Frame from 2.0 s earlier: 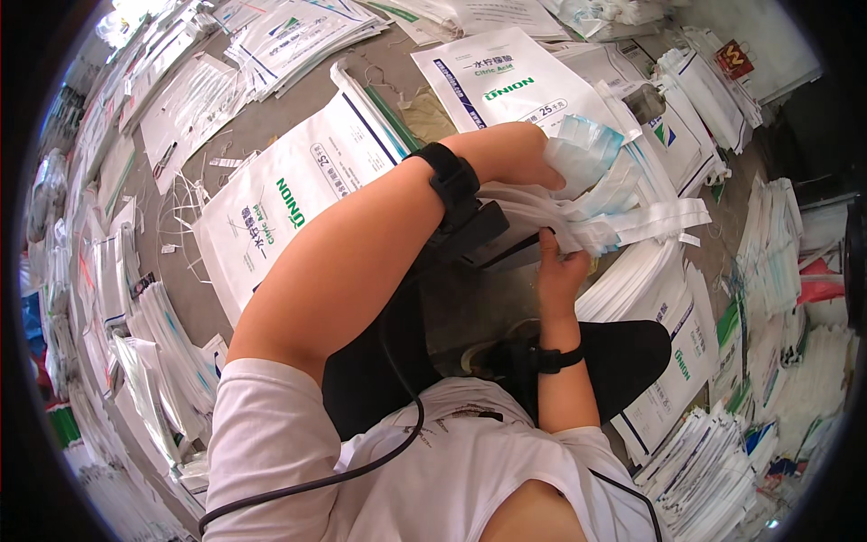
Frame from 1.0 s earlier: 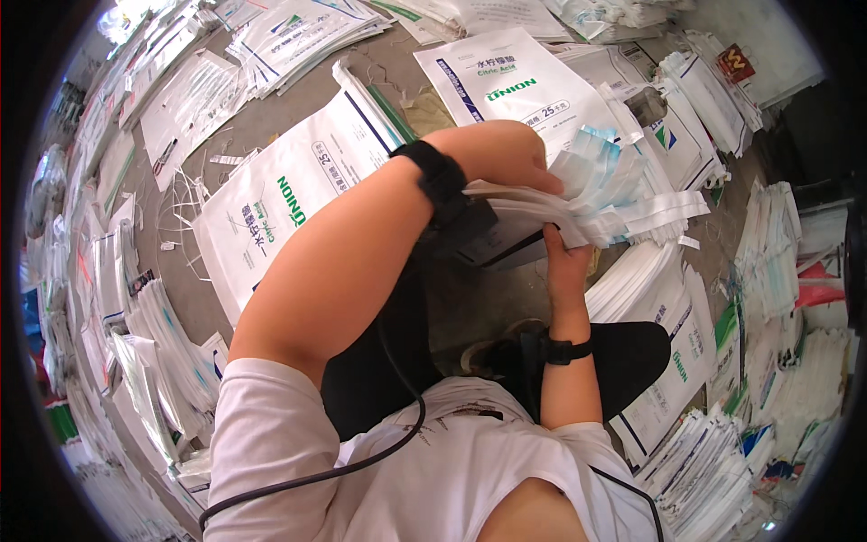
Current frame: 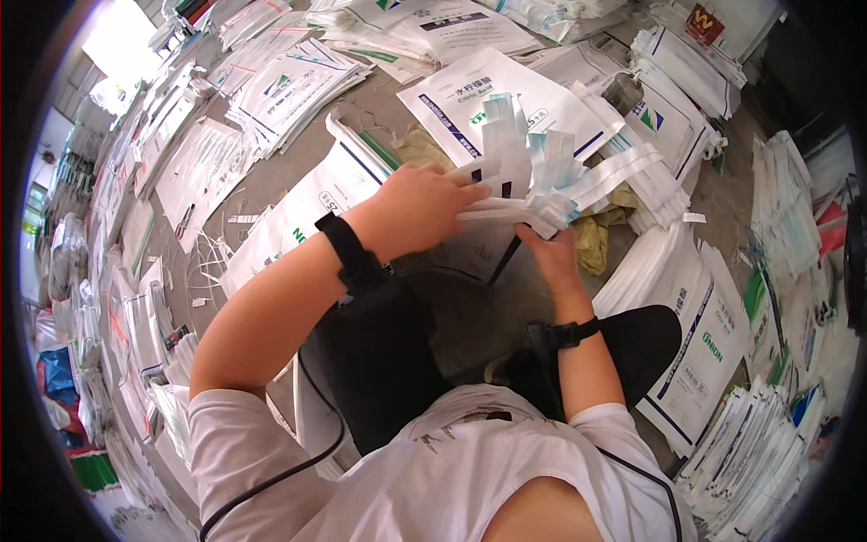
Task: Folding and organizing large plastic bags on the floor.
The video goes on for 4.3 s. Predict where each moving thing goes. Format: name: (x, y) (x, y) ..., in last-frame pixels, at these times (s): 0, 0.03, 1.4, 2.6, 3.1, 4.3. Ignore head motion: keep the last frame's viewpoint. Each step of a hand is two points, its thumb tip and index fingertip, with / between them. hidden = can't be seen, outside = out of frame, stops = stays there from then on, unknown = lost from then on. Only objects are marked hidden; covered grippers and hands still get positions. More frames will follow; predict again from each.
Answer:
stack of white UNION citric acid bags: (481, 230) (481, 233) (507, 245) (493, 232) (497, 230) (481, 236)
left hand: (462, 210)/(496, 184) (462, 214)/(488, 190) (497, 215)/(500, 206) (488, 189)/(503, 171) (486, 187)/(501, 177) (485, 202)/(495, 189)
right hand: (519, 229)/(530, 206) (519, 229)/(529, 205) (568, 220)/(563, 200) (538, 215)/(538, 191) (533, 207)/(531, 187) (508, 193)/(513, 180)

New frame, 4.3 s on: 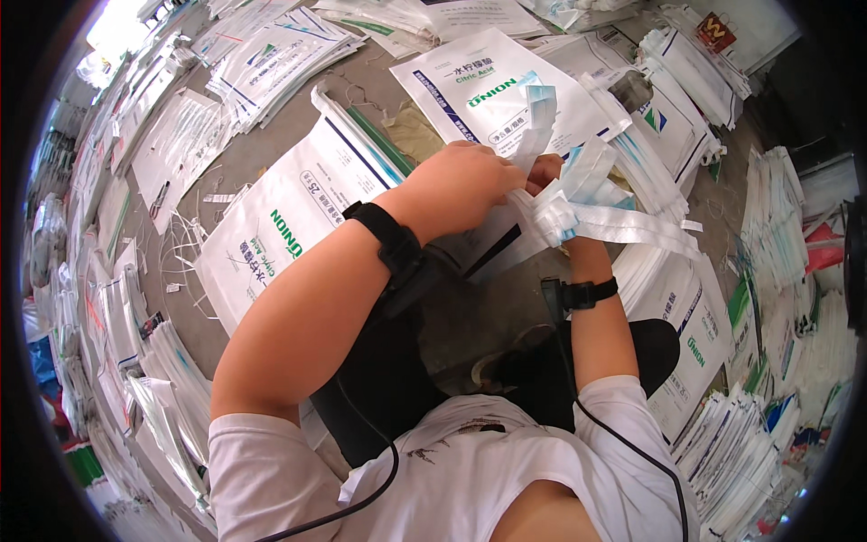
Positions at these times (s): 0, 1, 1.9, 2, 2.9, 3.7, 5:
stack of white UNION citric acid bags: (488, 237) (487, 218) (498, 203) (500, 201) (491, 201) (487, 196) (485, 193)
left hand: (499, 202)/(511, 189) (498, 183)/(526, 161) (505, 158)/(514, 130) (524, 158)/(537, 133) (440, 178)/(461, 154) (498, 196)/(500, 172) (453, 171)/(469, 149)
right hand: (519, 190)/(525, 176) (542, 206)/(545, 184) (487, 221)/(519, 201) (485, 222)/(518, 201) (495, 222)/(539, 194) (496, 240)/(535, 204) (494, 232)/(501, 224)

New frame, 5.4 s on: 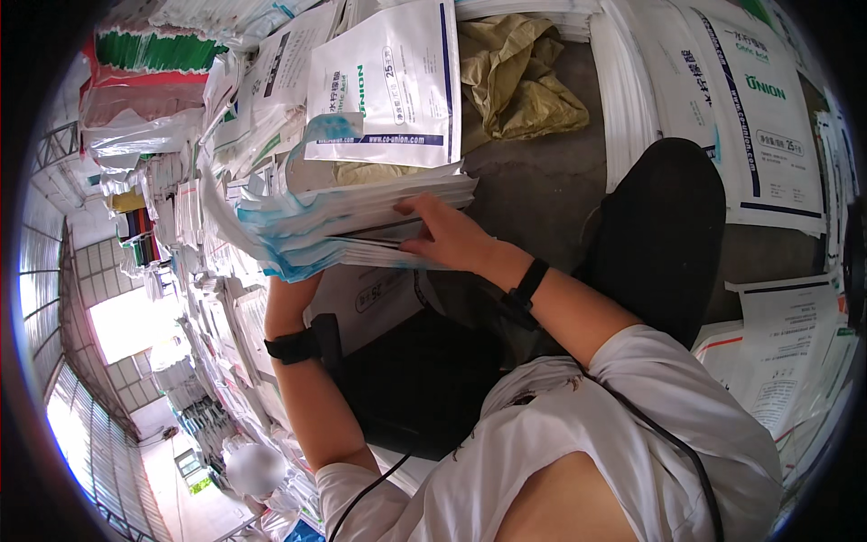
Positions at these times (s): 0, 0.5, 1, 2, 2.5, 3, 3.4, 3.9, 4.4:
left hand: (327, 253)/(321, 231) (335, 253)/(330, 231) (327, 255)/(324, 237) (325, 240)/(317, 213) (326, 253)/(325, 238) (357, 247)/(354, 231) (353, 242)/(351, 226) (323, 237)/(327, 231) (323, 236)/(330, 224)
right hand: (410, 244)/(402, 209) (406, 233)/(401, 207) (395, 226)/(393, 213) (401, 215)/(400, 206) (404, 211)/(388, 188) (402, 210)/(397, 181) (401, 222)/(391, 191) (401, 214)/(397, 192) (410, 213)/(404, 188)

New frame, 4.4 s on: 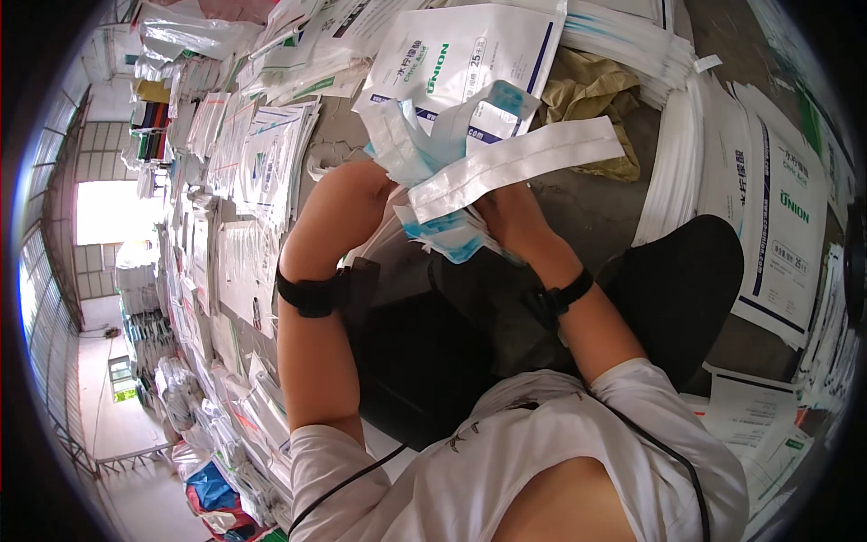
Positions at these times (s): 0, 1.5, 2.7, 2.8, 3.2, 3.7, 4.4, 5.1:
stack of white UNION citric acid bags: (427, 210) (439, 198) (440, 214) (436, 214) (447, 218) (460, 213) (394, 294) (370, 321)
left hand: (390, 184)/(398, 176) (434, 195)/(435, 165) (427, 157)/(422, 147) (430, 161)/(428, 149) (437, 181)/(426, 165) (423, 174)/(421, 154) (364, 357)/(357, 345) (330, 385)/(321, 384)
right hand: (471, 197)/(475, 172) (461, 204)/(463, 152) (490, 193)/(489, 176) (487, 184)/(490, 168) (487, 175)/(498, 151) (476, 149)/(480, 123) (484, 123)/(486, 90) (505, 152)/(507, 120)

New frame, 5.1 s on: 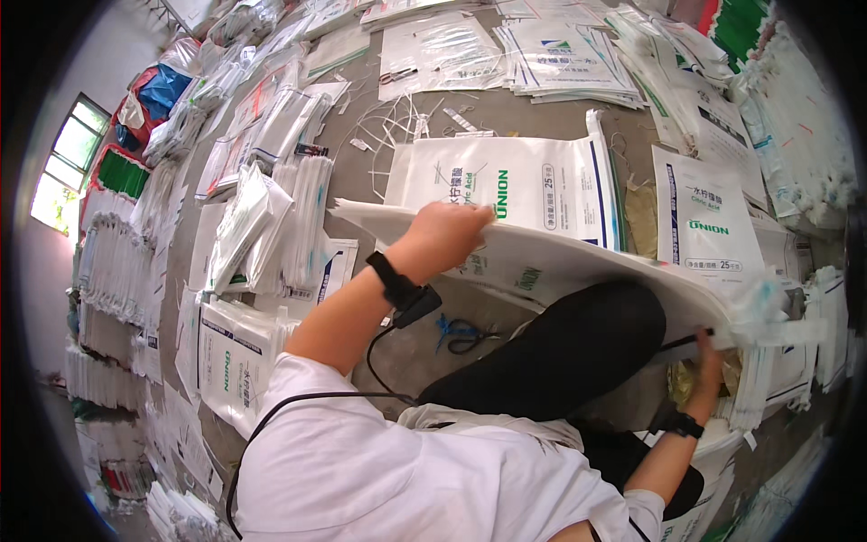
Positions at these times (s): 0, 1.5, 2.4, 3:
left hand: (483, 237)/(481, 225) (697, 335)/(705, 325) (621, 262)/(618, 251) (482, 246)/(470, 234)
right hand: (702, 333)/(715, 323) (694, 343)/(709, 331) (692, 342)/(707, 339) (703, 337)/(717, 326)

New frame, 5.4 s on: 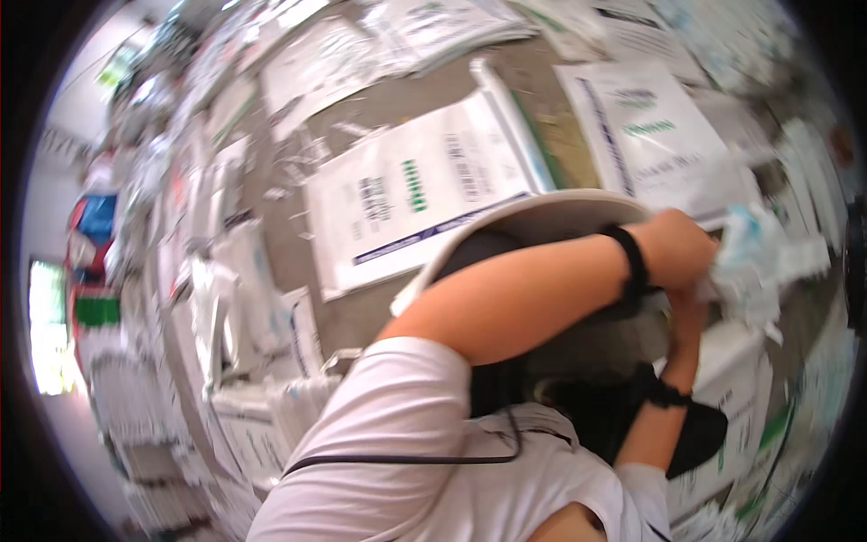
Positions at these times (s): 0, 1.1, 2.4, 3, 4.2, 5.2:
stack of white UNION citric acid bags: (542, 214) (498, 216) (516, 230) (509, 229) (414, 179) (424, 206)
left hand: (680, 289)/(681, 263) (679, 278)/(677, 249) (335, 268)/(329, 261) (332, 294)/(324, 290) (287, 182)/(283, 163) (406, 287)/(416, 293)
right hand: (663, 280)/(677, 261) (644, 283)/(654, 276) (629, 278)/(641, 269) (619, 296)/(630, 281) (530, 153)/(541, 152) (513, 169)/(523, 167)

